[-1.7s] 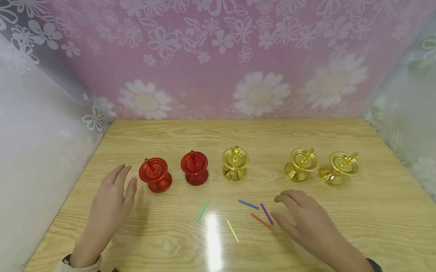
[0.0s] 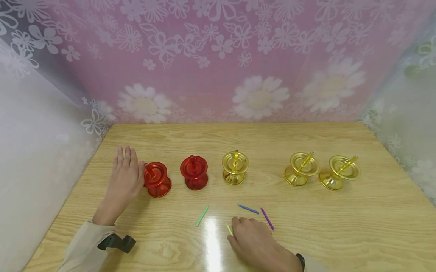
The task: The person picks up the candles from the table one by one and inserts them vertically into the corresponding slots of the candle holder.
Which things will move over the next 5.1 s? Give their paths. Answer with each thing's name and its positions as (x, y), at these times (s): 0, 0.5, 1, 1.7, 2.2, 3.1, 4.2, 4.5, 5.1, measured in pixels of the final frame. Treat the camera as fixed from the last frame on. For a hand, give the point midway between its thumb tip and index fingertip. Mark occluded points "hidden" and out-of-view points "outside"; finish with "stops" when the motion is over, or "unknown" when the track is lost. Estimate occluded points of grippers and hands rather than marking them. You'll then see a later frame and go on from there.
yellow candle: (230, 230) (228, 232) (217, 226) (186, 212) (176, 182) (144, 157) (141, 158) (145, 157) (141, 158)
right hand: (239, 234) (239, 235) (230, 231) (194, 217) (181, 187) (149, 158) (148, 161) (150, 159) (151, 163)

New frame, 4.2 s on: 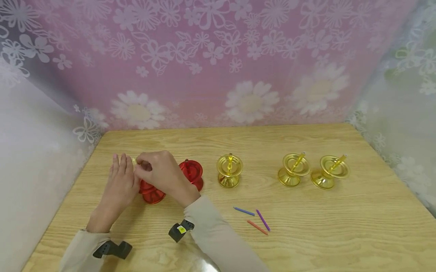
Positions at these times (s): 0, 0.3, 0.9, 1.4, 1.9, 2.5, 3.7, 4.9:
left hand: (139, 164) (138, 163) (138, 163) (138, 164) (138, 163) (138, 163) (138, 164) (141, 174)
right hand: (142, 166) (144, 165) (145, 168) (143, 169) (144, 168) (144, 167) (147, 171) (158, 176)

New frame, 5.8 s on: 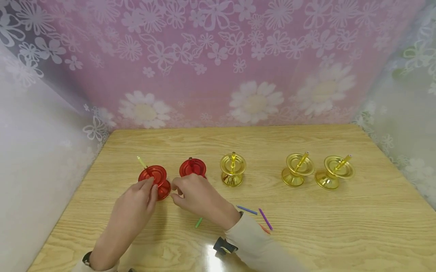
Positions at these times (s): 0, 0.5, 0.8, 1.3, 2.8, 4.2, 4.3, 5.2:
blue candle: (247, 210) (247, 210) (247, 210) (247, 210) (246, 209) (223, 179) (221, 177) (198, 152)
left hand: (160, 183) (179, 174) (186, 165) (190, 159) (198, 167) (201, 167) stops
right hand: (180, 193) (205, 201) (223, 201) (242, 203) (255, 209) (226, 182) (225, 180) (202, 155)

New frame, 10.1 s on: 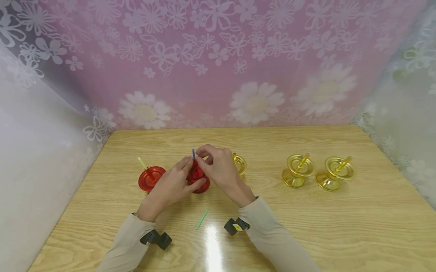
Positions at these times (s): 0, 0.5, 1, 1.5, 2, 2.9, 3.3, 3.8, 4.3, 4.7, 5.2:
purple candle: hidden hidden hidden (268, 220) (268, 220) (268, 220) (267, 218) (264, 215) (266, 215) (266, 206) (263, 194)
left hand: (204, 168) (203, 169) (200, 171) (211, 177) (229, 170) (239, 165) (241, 166) stops
right hand: (201, 157) (208, 157) (219, 159) (236, 170) (255, 183) (273, 214) (272, 218) (270, 221) (274, 221) (273, 211) (268, 195)

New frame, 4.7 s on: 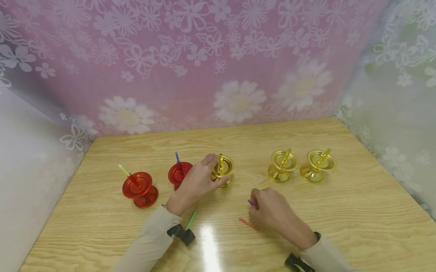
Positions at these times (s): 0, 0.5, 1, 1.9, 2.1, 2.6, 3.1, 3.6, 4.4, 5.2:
purple candle: (252, 203) (248, 191) (241, 175) (229, 158) (227, 155) (223, 149) stops
right hand: (260, 207) (254, 192) (247, 178) (232, 159) (231, 156) (227, 149) (225, 150) (223, 151) (224, 152) (250, 154)

